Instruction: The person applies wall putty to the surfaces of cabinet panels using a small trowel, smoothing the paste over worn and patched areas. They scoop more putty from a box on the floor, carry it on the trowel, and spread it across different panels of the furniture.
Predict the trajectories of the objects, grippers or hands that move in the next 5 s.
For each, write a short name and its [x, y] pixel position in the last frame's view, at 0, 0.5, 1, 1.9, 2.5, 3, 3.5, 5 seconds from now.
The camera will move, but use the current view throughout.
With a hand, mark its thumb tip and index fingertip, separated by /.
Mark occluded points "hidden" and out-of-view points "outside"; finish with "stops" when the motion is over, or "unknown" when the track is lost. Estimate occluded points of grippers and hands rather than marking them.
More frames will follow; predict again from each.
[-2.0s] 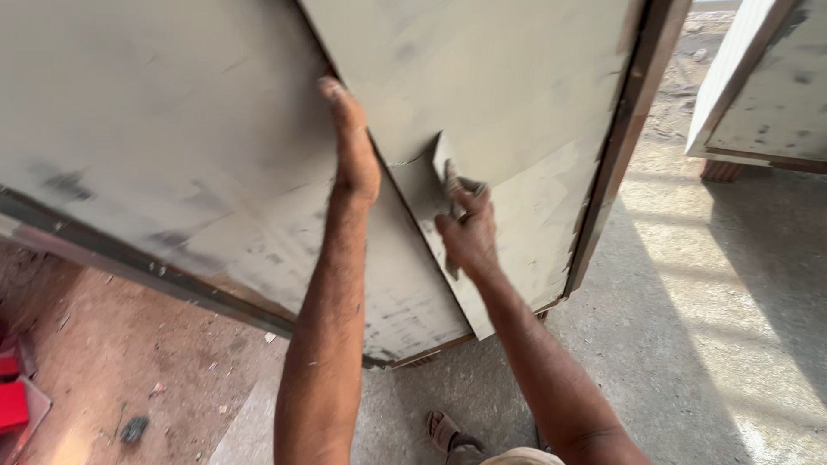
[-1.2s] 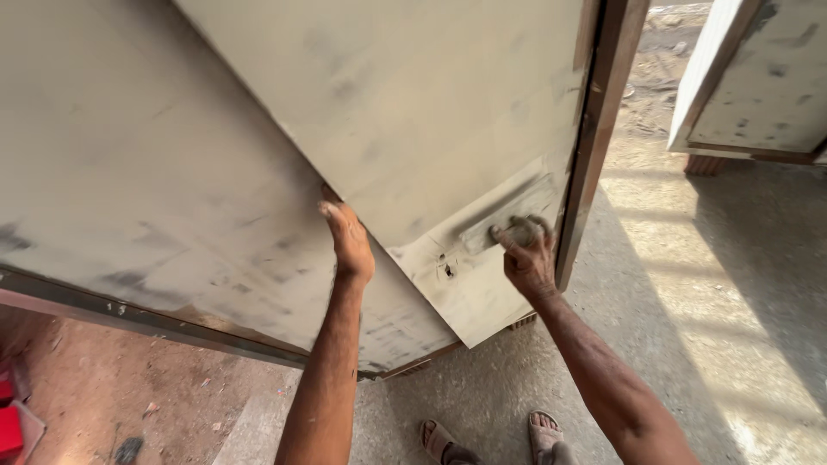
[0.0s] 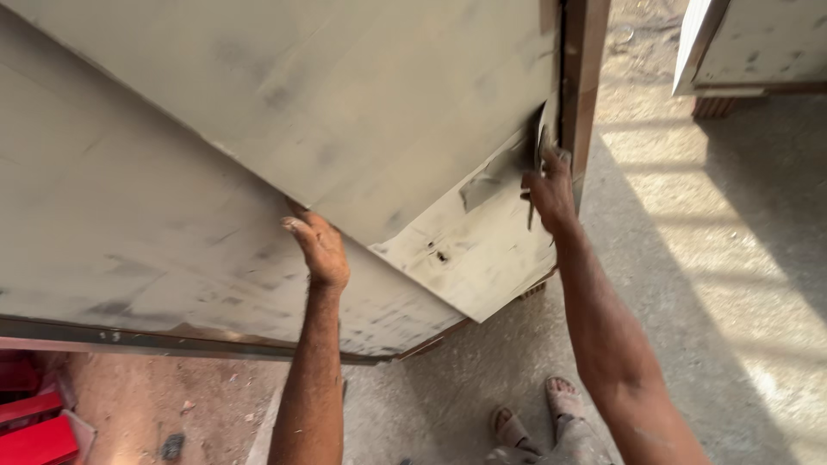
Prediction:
putty-covered metal trowel: [540, 149] [420, 247] [532, 203] [403, 262] [535, 279] [513, 181] [503, 155] [538, 144]
grey cabinet door with keyhole: [381, 110] [430, 154] [424, 131] [443, 160] [431, 164] [463, 194] [470, 188] [488, 175]
left hand: [292, 225]/[293, 180] [312, 204]/[333, 209] [314, 198]/[341, 195] [316, 190]/[322, 158] [356, 245]/[347, 204] [428, 256]/[403, 239] [435, 256]/[423, 243] [443, 249]/[436, 235]
right hand: [525, 183]/[531, 152] [397, 265]/[413, 240] [511, 223]/[527, 190] [401, 295]/[403, 266] [535, 309]/[520, 277] [509, 211]/[490, 191] [503, 188]/[511, 145] [539, 144]/[534, 130]

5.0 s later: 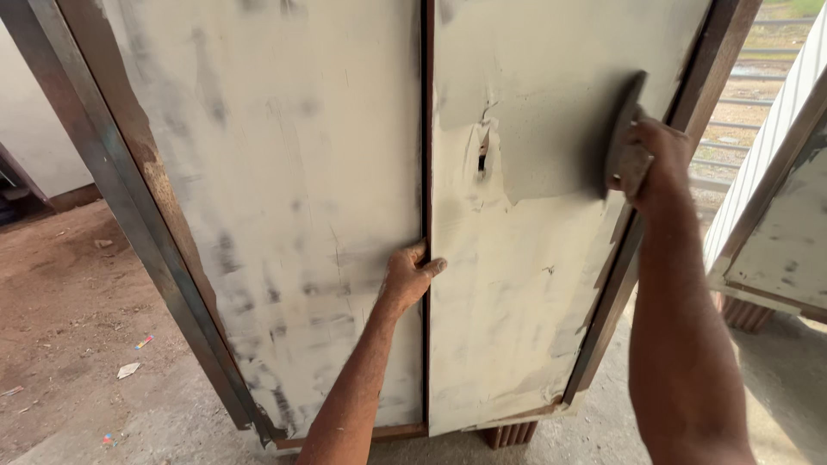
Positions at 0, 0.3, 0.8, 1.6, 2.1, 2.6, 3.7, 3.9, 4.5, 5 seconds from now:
putty-covered metal trowel: [627, 139] [496, 161] [472, 155] [420, 161] [548, 293] [557, 234] [527, 223] [468, 230] [533, 349] [640, 215]
grey cabinet door with keyhole: [543, 181] [539, 188] [551, 199] [546, 196] [531, 200] [502, 193] [520, 206] [533, 208] [530, 212] [516, 202]
left hand: [445, 262]/[441, 246] [448, 259]/[444, 246] [456, 264]/[448, 247] [453, 267]/[441, 243] [439, 270]/[429, 249] [426, 306]/[413, 315] [438, 313]/[429, 302] [442, 314]/[439, 300] [441, 311]/[435, 304] [431, 314]/[428, 306]
right hand: [632, 131]/[624, 125] [503, 180]/[494, 170] [450, 170]/[463, 158] [420, 168]/[415, 173] [544, 334]/[534, 292] [536, 267]/[529, 223] [507, 232]/[536, 220] [431, 236]/[468, 219] [549, 323]/[536, 313] [620, 229]/[616, 218]

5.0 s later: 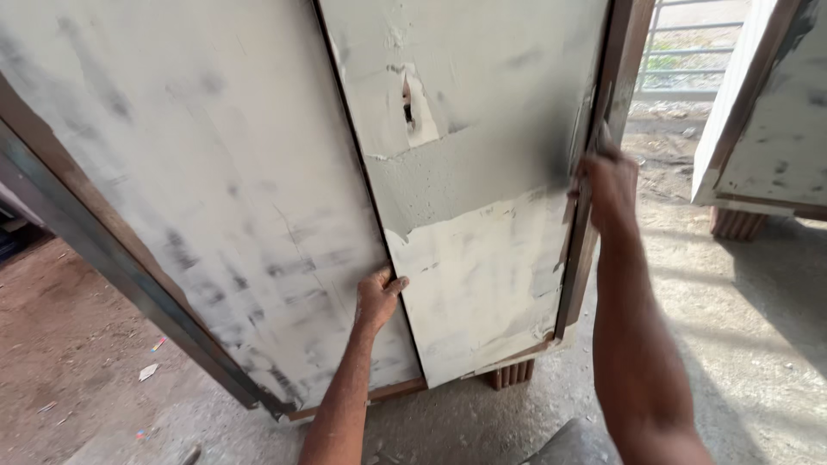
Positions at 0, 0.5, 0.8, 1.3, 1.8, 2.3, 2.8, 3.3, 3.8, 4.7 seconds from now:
putty-covered metal trowel: [598, 139] [469, 164] [374, 190] [510, 253] [526, 260] [558, 211] [410, 264] [486, 293] [555, 202] [509, 309]
grey cabinet door with keyhole: [478, 149] [489, 143] [495, 156] [477, 156] [460, 162] [469, 160] [483, 172] [477, 175] [477, 174] [469, 189]
left hand: [409, 275]/[407, 268] [419, 271]/[411, 258] [409, 266]/[400, 250] [353, 182]/[374, 168] [335, 150]/[324, 142] [344, 161]/[342, 151] [381, 152]/[372, 140] [376, 149]/[365, 135] [374, 152]/[366, 140] [349, 223]/[382, 202]
right hand: [579, 158]/[576, 147] [459, 190]/[458, 175] [371, 233]/[376, 231] [517, 279]/[491, 246] [514, 273]/[509, 224] [536, 225]/[555, 199] [377, 269]/[408, 241] [471, 294]/[472, 272] [545, 216]/[538, 203] [506, 335]/[497, 292]

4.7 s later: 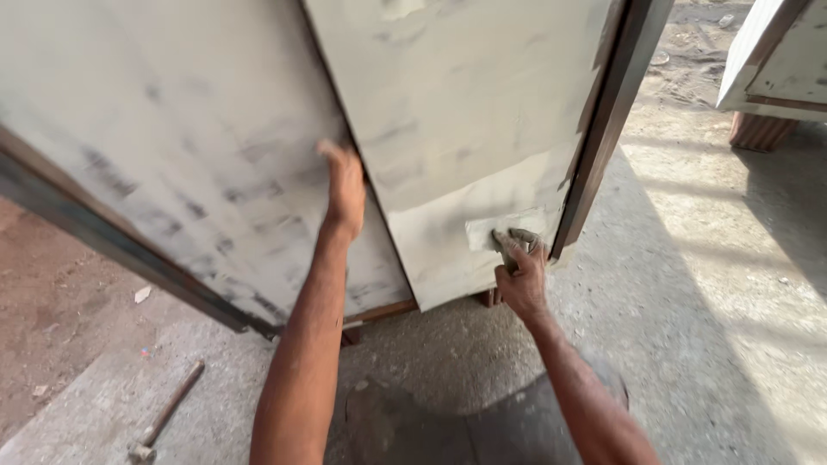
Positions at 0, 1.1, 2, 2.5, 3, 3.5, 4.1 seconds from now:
putty-covered metal trowel: [505, 232] [529, 175] [557, 199] [490, 184] [466, 273] [521, 223] [525, 255]
grey cabinet door with keyhole: [465, 90] [456, 140] [467, 140] [466, 152] [466, 168] [449, 148] [440, 158]
left hand: [317, 136]/[360, 110] [289, 155]/[351, 127] [329, 146]/[333, 123] [352, 140]/[351, 109] [326, 135]/[343, 99] [355, 244]/[361, 215] [322, 231]/[357, 211]
right hand: [500, 260]/[493, 214] [511, 198]/[530, 175] [535, 206]/[565, 172] [479, 212]/[478, 202] [465, 293]/[461, 259] [508, 240]/[495, 214] [511, 260]/[530, 231]

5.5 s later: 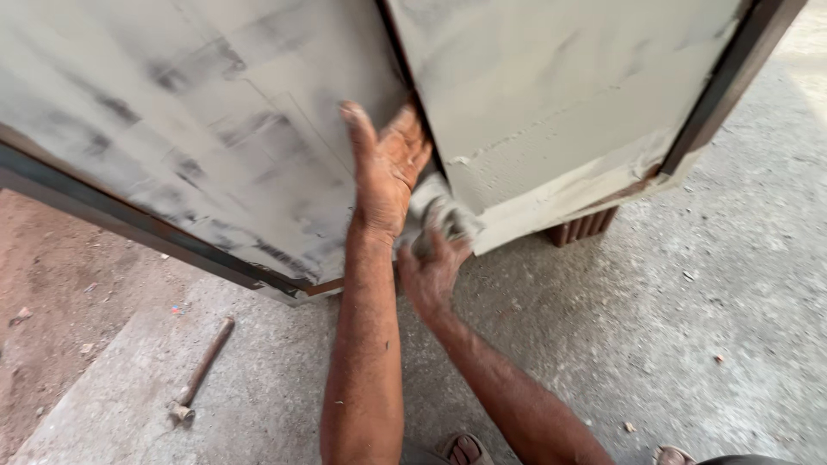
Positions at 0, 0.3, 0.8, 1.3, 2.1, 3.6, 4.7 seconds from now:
putty-covered metal trowel: [439, 217] [530, 222] [701, 87] [487, 180] [658, 192] [665, 186] [507, 276]
grey cabinet door with keyhole: [556, 78] [549, 67] [544, 41] [552, 66] [520, 54] [515, 65] [541, 105]
left hand: [346, 120]/[409, 103] [346, 102]/[388, 97] [348, 110]/[409, 100] [349, 112]/[414, 90] [379, 165]/[411, 156] [393, 177]/[420, 156] [402, 180]/[419, 159]
right hand: [404, 244]/[432, 203] [523, 232]/[545, 213] [679, 107]/[683, 82] [476, 199]/[494, 182] [649, 212]/[665, 161] [664, 183]/[671, 151] [471, 272]/[515, 258]

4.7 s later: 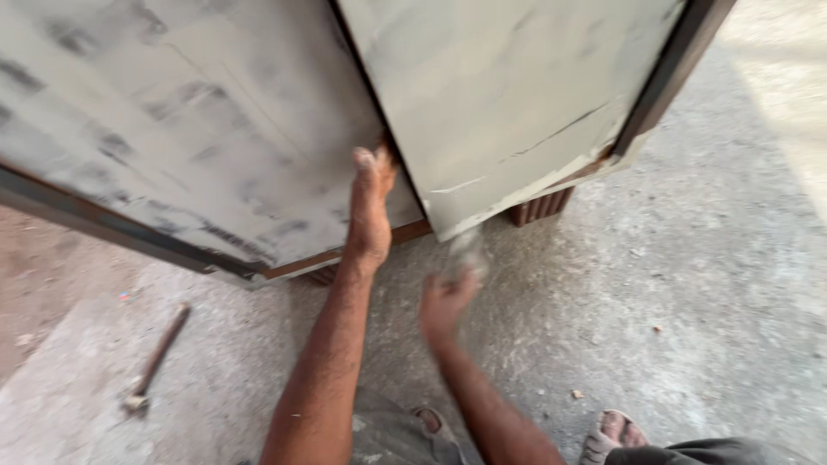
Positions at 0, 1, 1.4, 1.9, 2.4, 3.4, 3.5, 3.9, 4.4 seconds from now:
putty-covered metal trowel: [467, 256] [481, 199] [449, 267] [609, 200] [571, 173] [448, 289] [501, 280] [611, 141] [519, 199]
grey cabinet door with keyhole: [498, 84] [502, 74] [497, 88] [474, 69] [454, 59] [485, 112] [481, 102] [473, 99] [474, 113]
left hand: [355, 159]/[376, 137] [357, 153]/[399, 139] [379, 159]/[389, 155] [368, 174]/[429, 155] [349, 182]/[405, 150] [349, 164]/[420, 138] [345, 158]/[404, 128] [345, 155]/[400, 124] [344, 156]/[393, 124]
right hand: [431, 253]/[475, 238] [473, 225]/[476, 195] [455, 277]/[445, 266] [596, 212]/[623, 179] [540, 184]/[566, 170] [426, 300]/[448, 280] [482, 281]/[509, 266] [595, 168]/[607, 123] [507, 231]/[513, 203]

